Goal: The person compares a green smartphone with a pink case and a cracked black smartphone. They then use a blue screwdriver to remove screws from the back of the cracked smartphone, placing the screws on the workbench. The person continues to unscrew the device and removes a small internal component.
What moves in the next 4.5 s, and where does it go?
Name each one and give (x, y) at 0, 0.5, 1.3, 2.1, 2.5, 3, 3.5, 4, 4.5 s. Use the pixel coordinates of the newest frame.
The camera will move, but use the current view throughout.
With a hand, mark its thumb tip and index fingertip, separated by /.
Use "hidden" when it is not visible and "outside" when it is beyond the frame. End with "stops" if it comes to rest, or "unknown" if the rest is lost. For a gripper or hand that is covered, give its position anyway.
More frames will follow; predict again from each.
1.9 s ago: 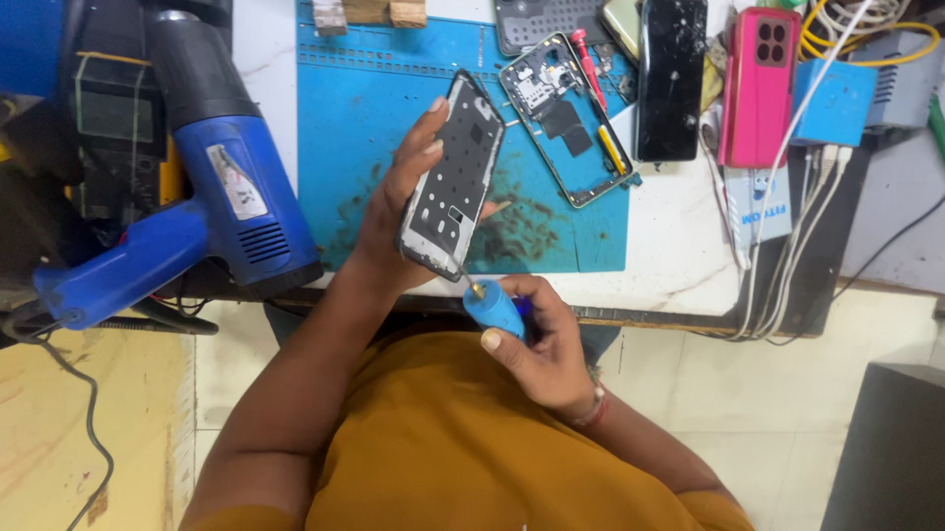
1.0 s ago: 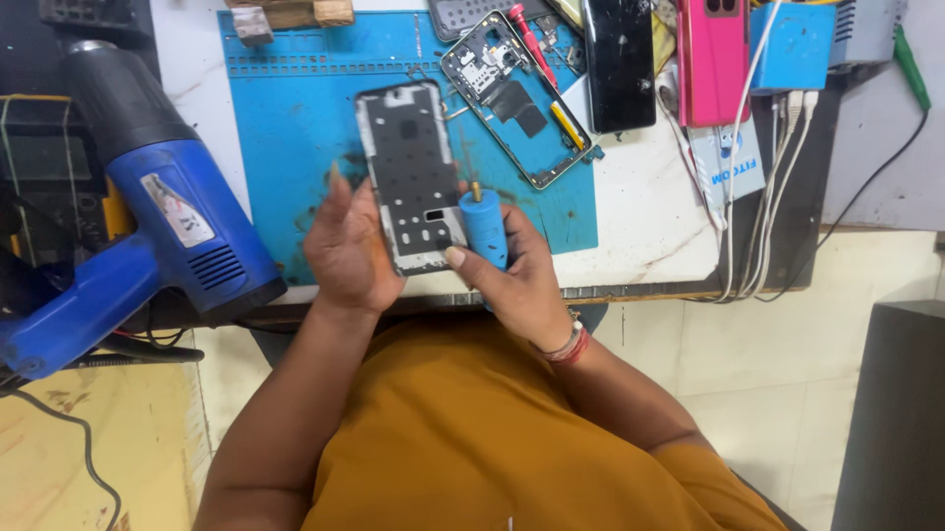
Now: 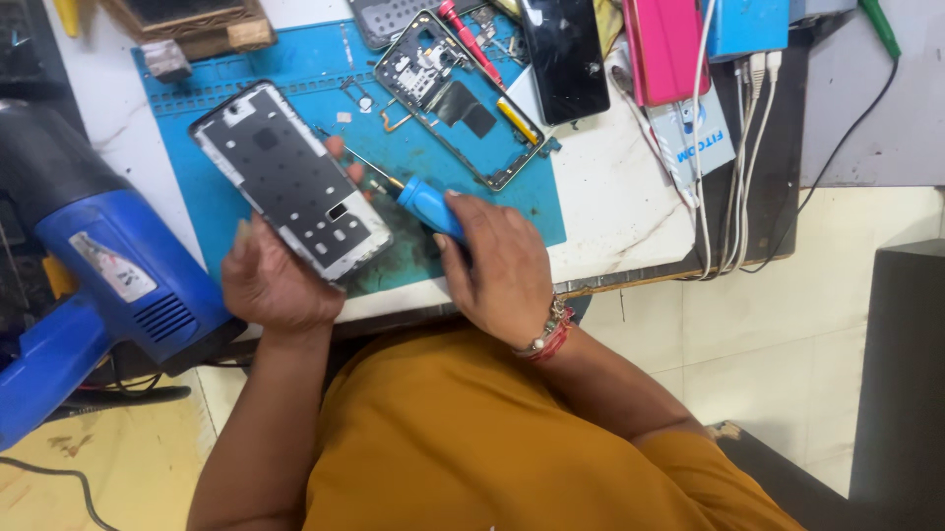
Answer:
phone display frame with black and silver backing: (291, 183) (291, 185) (282, 184) (233, 179) (223, 188) (234, 185) (248, 184) (269, 188) (278, 189)
blue electric screwdriver: (439, 214) (448, 200) (473, 197) (445, 319) (436, 331) (425, 324) (414, 321) stops
left hand: (238, 231)/(286, 138) (261, 216)/(295, 147) (326, 198)/(299, 136) (101, 235)/(255, 121) (104, 263)/(238, 122) (124, 271)/(244, 121) (141, 269)/(269, 122) (166, 251)/(304, 129) (195, 217)/(310, 132)
right hand: (443, 241)/(450, 195) (447, 230)/(461, 168) (463, 220)/(479, 170) (427, 338)/(438, 296) (419, 350)/(429, 314) (411, 345)/(417, 311) (404, 343)/(408, 308) (399, 340)/(401, 303) (399, 340)/(401, 302)

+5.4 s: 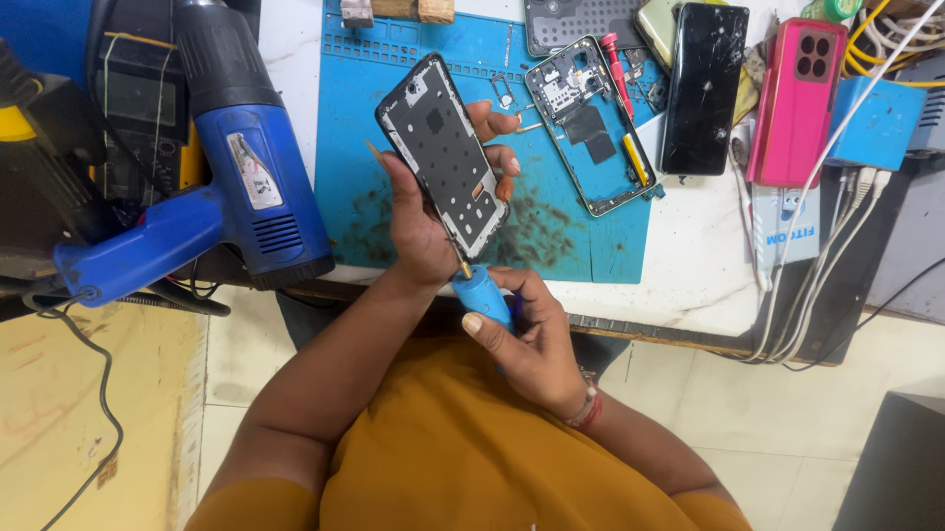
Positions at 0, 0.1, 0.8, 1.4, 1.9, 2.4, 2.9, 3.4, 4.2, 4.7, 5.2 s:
phone display frame with black and silver backing: (442, 156) (443, 158) (427, 144) (402, 124) (402, 130) (424, 144) (438, 152) (454, 152) (473, 171) (486, 141) (488, 140)
blue electric screwdriver: (486, 301) (486, 301) (491, 309) (508, 316) (493, 312) (486, 302) (479, 297) (483, 291) (547, 343) (544, 338) (526, 335)
left hand: (374, 157)/(483, 116) (376, 159)/(484, 117) (357, 143)/(464, 102) (323, 118)/(437, 76) (303, 145)/(441, 88) (353, 147)/(462, 104) (373, 162)/(471, 111) (398, 168)/(490, 107) (518, 242)/(468, 98) (527, 210)/(479, 116) (528, 211)/(481, 119)
right hand: (472, 321)/(479, 283) (472, 321)/(479, 283) (475, 326)/(487, 292) (488, 330)/(512, 297) (475, 327)/(493, 293) (467, 320)/(484, 284) (462, 316)/(476, 279) (465, 314)/(481, 271) (530, 369)/(539, 322) (525, 361)/(538, 320) (511, 359)/(520, 318)

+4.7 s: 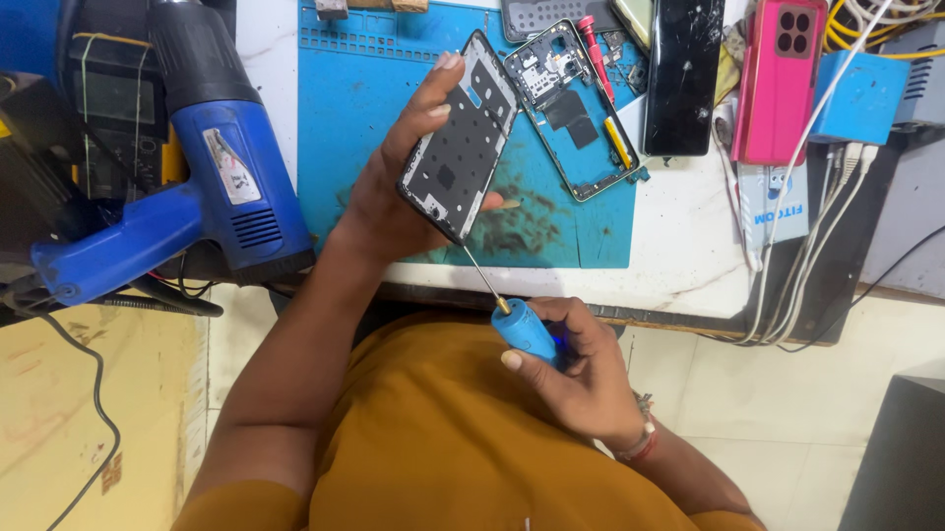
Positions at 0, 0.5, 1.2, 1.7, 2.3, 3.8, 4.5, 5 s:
phone display frame with black and silver backing: (459, 139) (461, 138) (471, 149) (462, 122) (438, 102) (414, 95) (414, 99) (424, 101)
blue electric screwdriver: (527, 335) (513, 334) (499, 322) (491, 334) (481, 361) (554, 229) stops
black smartphone: (684, 71) (684, 71) (684, 71) (684, 71) (684, 71) (714, 51) (708, 95) outside
left hand: (507, 207)/(447, 114) (507, 208)/(450, 117) (510, 219)/(464, 131) (509, 189)/(450, 129) (483, 148)/(425, 120) (476, 142)/(382, 81) (475, 143)/(386, 85) (485, 152)/(388, 81)
right hand: (512, 358)/(524, 318) (498, 358)/(506, 316) (484, 347)/(494, 307) (475, 349)/(480, 311) (483, 347)/(465, 320) (667, 105)/(756, 58) (634, 140)/(746, 105) (852, 213)/outside

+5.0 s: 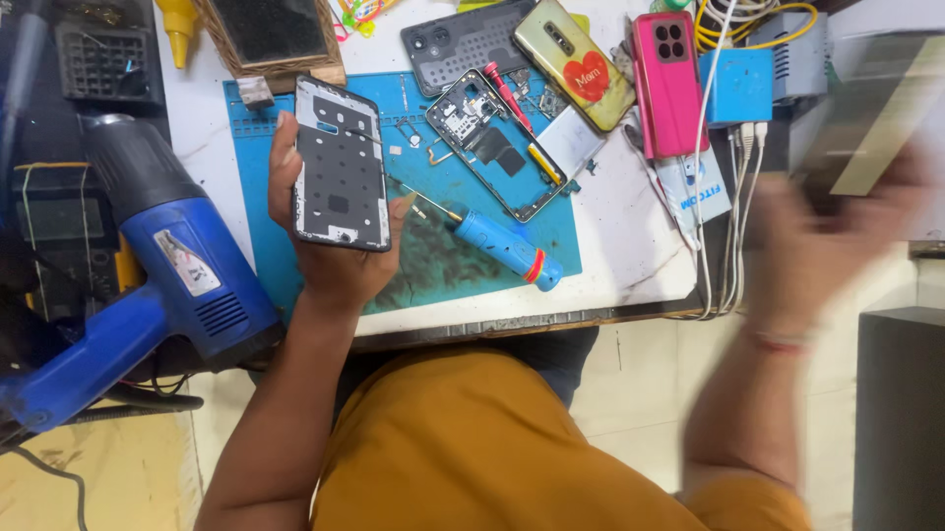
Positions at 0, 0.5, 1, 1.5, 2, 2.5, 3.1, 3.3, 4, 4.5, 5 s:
phone display frame with black and silver backing: (341, 164) (337, 174) (323, 179) (322, 180) (328, 189) (381, 183) (375, 193) (345, 185) (309, 190) stops
blue electric screwdriver: (501, 246) (501, 246) (501, 246) (501, 246) (513, 243) (479, 263) (490, 249) (477, 288) (469, 335) (462, 334) (454, 333)
left hand: (411, 196)/(302, 155) (408, 206)/(296, 167) (399, 212)/(280, 173) (405, 213)/(278, 168) (409, 224)/(284, 186) (431, 229)/(362, 211) (277, 188)/(406, 164) (248, 208)/(378, 149) (217, 225)/(340, 142) (207, 231)/(341, 144) (211, 234)/(343, 143)
right hand: (745, 183)/(841, 147) (809, 227)/(871, 196) (797, 231)/(854, 206) (647, 251)/(694, 205) (495, 262)/(509, 232) (441, 262)/(442, 230) (447, 269)/(461, 228) (460, 310)/(479, 266) (448, 350)/(466, 314) (443, 353)/(458, 321) (437, 351)/(443, 323)

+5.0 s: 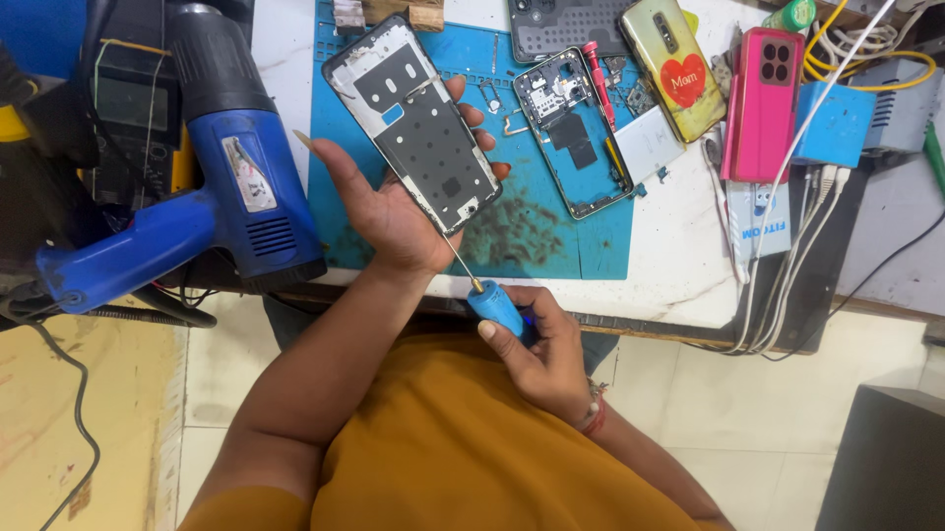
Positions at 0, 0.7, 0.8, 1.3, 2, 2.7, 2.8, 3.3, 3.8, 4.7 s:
phone display frame with black and silver backing: (412, 125) (422, 131) (424, 133) (434, 136) (441, 142) (454, 142) (459, 143) (477, 164) (494, 179) (487, 144)
blue electric screwdriver: (499, 311) (492, 300) (491, 299) (488, 293) (486, 290) (494, 294) (494, 297) (507, 331) (550, 332) (524, 321)
left hand: (304, 153)/(452, 90) (320, 154)/(464, 99) (325, 149)/(465, 100) (367, 134)/(473, 104) (382, 143)/(473, 98) (415, 167)/(473, 100) (419, 170)/(479, 101) (456, 217)/(477, 115) (526, 227)/(450, 105) (513, 202)/(465, 136)
right hand: (486, 325)/(496, 299) (475, 314)/(483, 285) (476, 312)/(483, 283) (478, 310)/(485, 284) (476, 305)/(481, 276) (480, 302)/(484, 272) (482, 303)/(486, 270) (499, 329)/(496, 295) (537, 351)/(539, 314) (513, 341)/(519, 310)

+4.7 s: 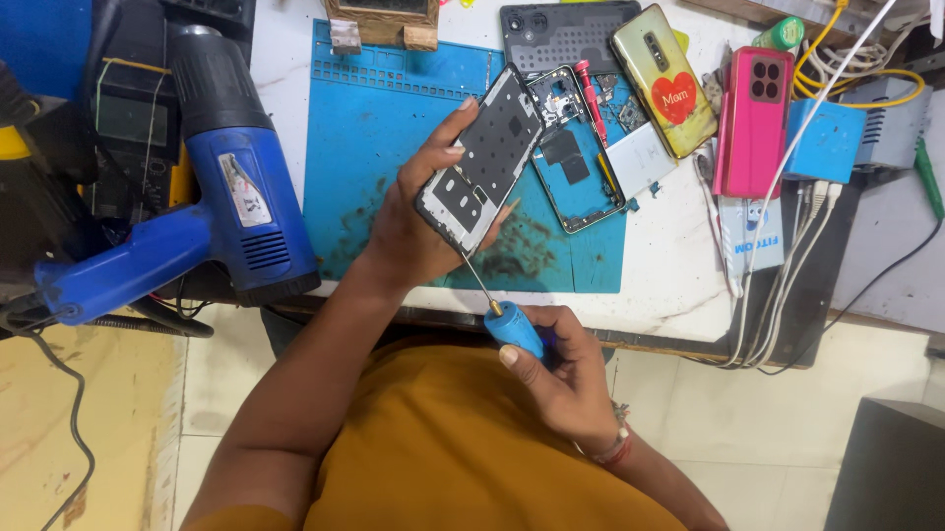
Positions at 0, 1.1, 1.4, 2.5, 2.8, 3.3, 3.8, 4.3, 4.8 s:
phone display frame with black and silver backing: (480, 161) (483, 167) (485, 170) (488, 176) (487, 176) (485, 174) (447, 131) (434, 124) (438, 124)
blue electric screwdriver: (517, 335) (496, 315) (501, 307) (519, 306) (517, 306) (514, 302) (501, 356) (515, 392) (515, 395)
left hand: (506, 216)/(457, 154) (510, 220)/(461, 160) (512, 214)/(432, 131) (514, 218)/(454, 130) (512, 217)/(449, 129) (512, 210)/(442, 126) (476, 176)/(435, 142) (479, 180)/(446, 155) (482, 181)/(451, 156)
right hand: (508, 354)/(514, 322) (487, 333)/(491, 303) (489, 327)/(497, 296) (505, 320)/(534, 285) (501, 320)/(531, 286) (498, 315)/(527, 281) (498, 346)/(491, 327) (525, 362)/(492, 352) (530, 359)/(484, 358)

